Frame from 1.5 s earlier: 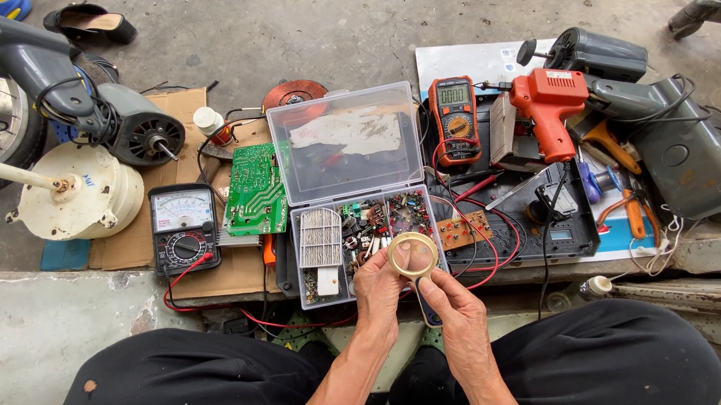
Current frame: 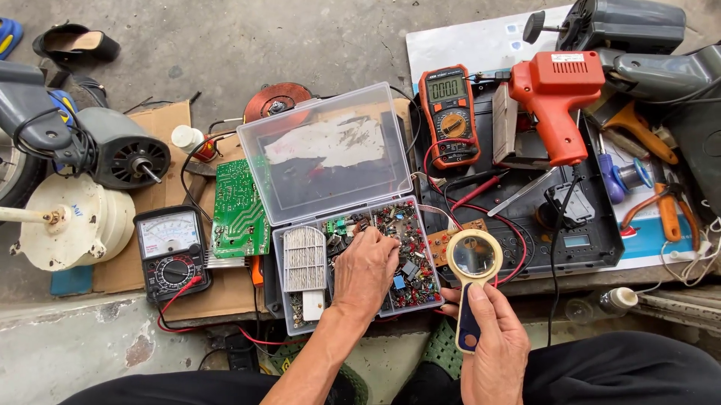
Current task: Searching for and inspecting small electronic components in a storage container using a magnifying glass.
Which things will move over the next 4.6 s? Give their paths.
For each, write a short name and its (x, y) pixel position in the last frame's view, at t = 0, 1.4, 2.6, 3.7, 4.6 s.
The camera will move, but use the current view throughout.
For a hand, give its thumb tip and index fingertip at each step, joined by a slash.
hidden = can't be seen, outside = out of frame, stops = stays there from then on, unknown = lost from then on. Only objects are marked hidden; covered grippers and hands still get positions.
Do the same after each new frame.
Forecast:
gold-rimmed magnifying glass: (472, 272) (473, 270) (473, 271) (440, 295) (403, 312)
tiny black electronic component: hidden hidden hidden (396, 257) (392, 274)
left hand: (396, 251)/(391, 250) (408, 232)/(411, 227) (412, 237)/(409, 233) (390, 261)/(396, 257) (388, 278)/(398, 268)
right hand: (474, 286)/(463, 277) (475, 284)/(463, 276) (474, 283)/(462, 276) (447, 311)/(431, 304) (412, 331)/(400, 311)

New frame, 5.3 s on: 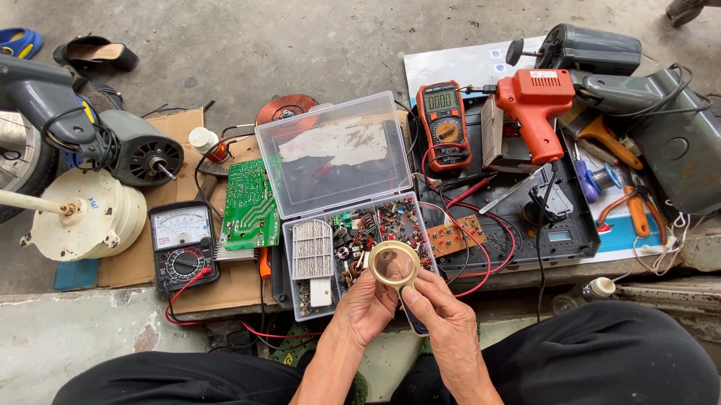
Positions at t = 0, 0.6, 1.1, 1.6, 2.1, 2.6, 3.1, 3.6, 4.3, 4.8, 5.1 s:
gold-rimmed magnifying glass: (400, 278) (398, 279) (399, 279) (399, 279) (469, 253) (468, 248) (470, 247) (470, 248) (471, 251) (457, 252) (453, 255)
tiny black electronic component: (391, 258) (389, 260) (388, 260) (388, 260) (409, 238) hidden hidden hidden hidden hidden hidden
left hand: (393, 260)/(390, 253) (392, 263)/(388, 255) (391, 262)/(388, 255) (391, 261)/(387, 255) (409, 239)/(405, 245) (405, 218)/(404, 214) (408, 217)/(406, 213) (408, 219)/(404, 219) (400, 220)/(399, 221) (403, 218)/(406, 220) (394, 231)/(400, 226)
right hand: (406, 293)/(397, 275) (405, 296)/(398, 275) (405, 296)/(398, 275) (405, 293)/(398, 274) (469, 266)/(463, 254) (469, 259)/(463, 250) (470, 260)/(465, 251) (471, 261)/(463, 251) (473, 263)/(464, 253) (460, 266)/(449, 257) (457, 269)/(444, 258)

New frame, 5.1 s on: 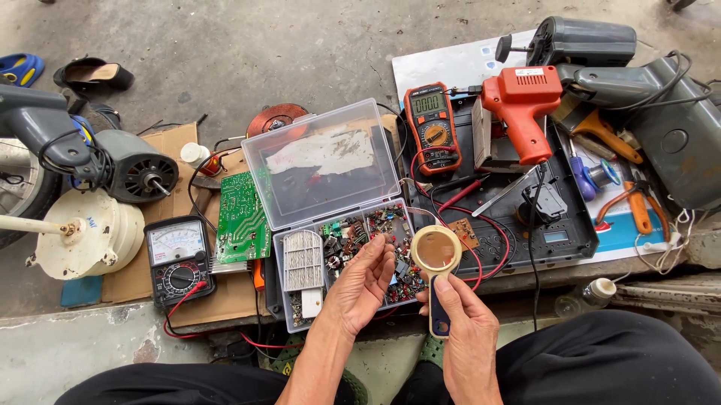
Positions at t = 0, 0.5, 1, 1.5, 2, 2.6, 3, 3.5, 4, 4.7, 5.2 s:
gold-rimmed magnifying glass: (437, 267) (408, 275) (395, 281) stops
tiny black electronic component: (385, 235) (389, 256) stops
left hand: (379, 243)/(386, 237) (382, 256)/(388, 244) (388, 262)/(385, 255) stops
right hand: (440, 281)/(429, 270) (414, 291)/(405, 275) (403, 299)/(397, 282) stops

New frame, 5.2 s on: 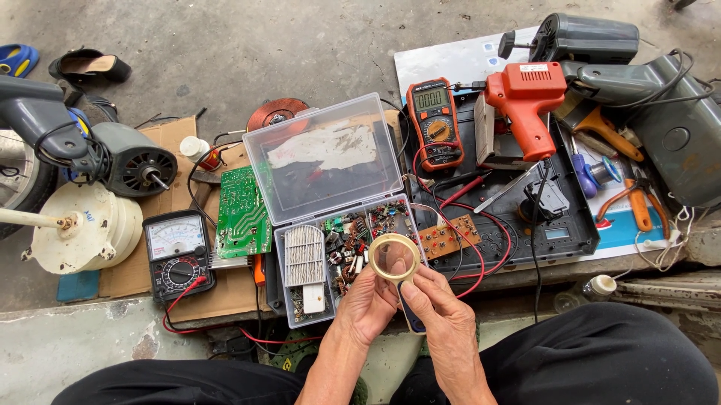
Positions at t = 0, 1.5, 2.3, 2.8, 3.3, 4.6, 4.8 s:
gold-rimmed magnifying glass: (400, 272) (460, 252) (458, 250) (456, 250) (457, 250) (444, 246) (441, 249)
left hand: (392, 257)/(390, 250) (402, 226)/(400, 221) (401, 217)/(399, 209) (401, 221)/(402, 210) (404, 219)/(399, 214) (390, 235)/(395, 235) (391, 239)/(395, 237)
right hand: (405, 290)/(401, 271) (460, 264)/(459, 256) (458, 262)/(455, 256) (458, 263)/(455, 255) (458, 264)/(455, 257) (449, 261)/(435, 252) (446, 266)/(433, 256)

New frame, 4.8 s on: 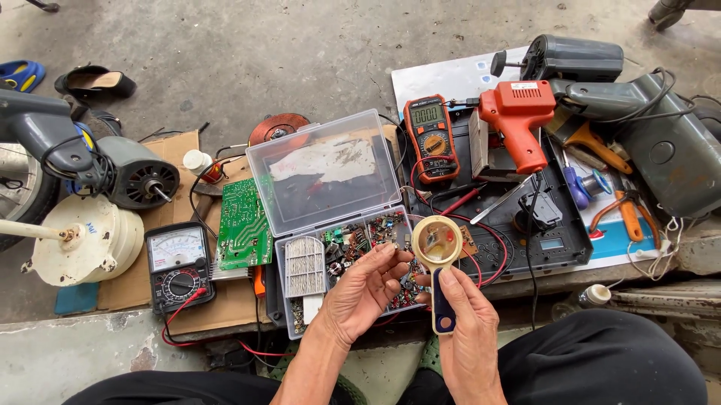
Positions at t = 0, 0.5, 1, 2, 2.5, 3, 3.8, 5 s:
gold-rimmed magnifying glass: (439, 259) (405, 274) (404, 273) (405, 272) (421, 266) (421, 250) (418, 264) (419, 273)
small black transistor: (395, 246) (392, 248) (391, 248) (393, 247) (397, 251) (400, 263) (400, 267) (394, 264)
left hand: (391, 250)/(394, 248) (386, 256)/(393, 239) (391, 256)/(399, 238) (391, 254)/(398, 236) (395, 252)/(393, 252) (397, 262)/(397, 267) (398, 274)/(400, 274) (393, 264)/(401, 266)
right hand: (445, 275)/(432, 266) (412, 290)/(405, 266) (412, 289)/(404, 268) (413, 287)/(404, 268) (425, 282)/(417, 267) (424, 260)/(412, 253) (419, 273)/(411, 268) (424, 285)/(416, 281)

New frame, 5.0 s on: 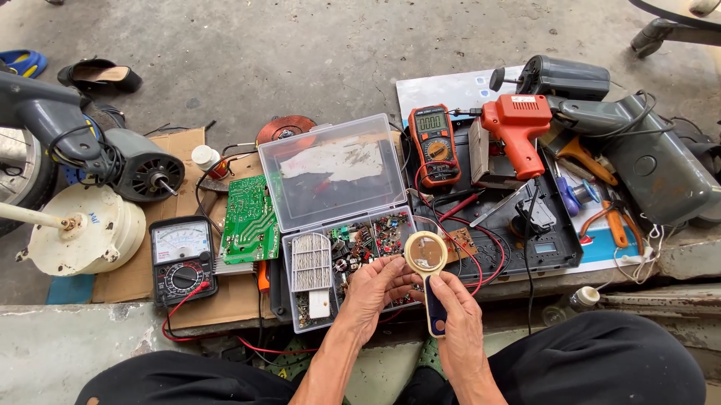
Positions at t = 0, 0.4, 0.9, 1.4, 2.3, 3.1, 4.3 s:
gold-rimmed magnifying glass: (428, 268) (427, 271) (410, 279) (406, 281) stops
small black transistor: (404, 259) (402, 261) (407, 257) (406, 260) (393, 265) (405, 276) (404, 278)
left hand: (404, 258)/(409, 261) (402, 258)/(406, 262) (401, 256)/(405, 262) (400, 259)/(405, 267) (405, 271)/(395, 284) (406, 262)/(408, 272) (404, 263)/(408, 273)
right hand: (433, 279)/(424, 275) (431, 280)/(422, 275) (415, 291)/(403, 279) (412, 295)/(402, 282) (411, 291)/(400, 298) (409, 294)/(396, 300) (409, 296)/(394, 300)

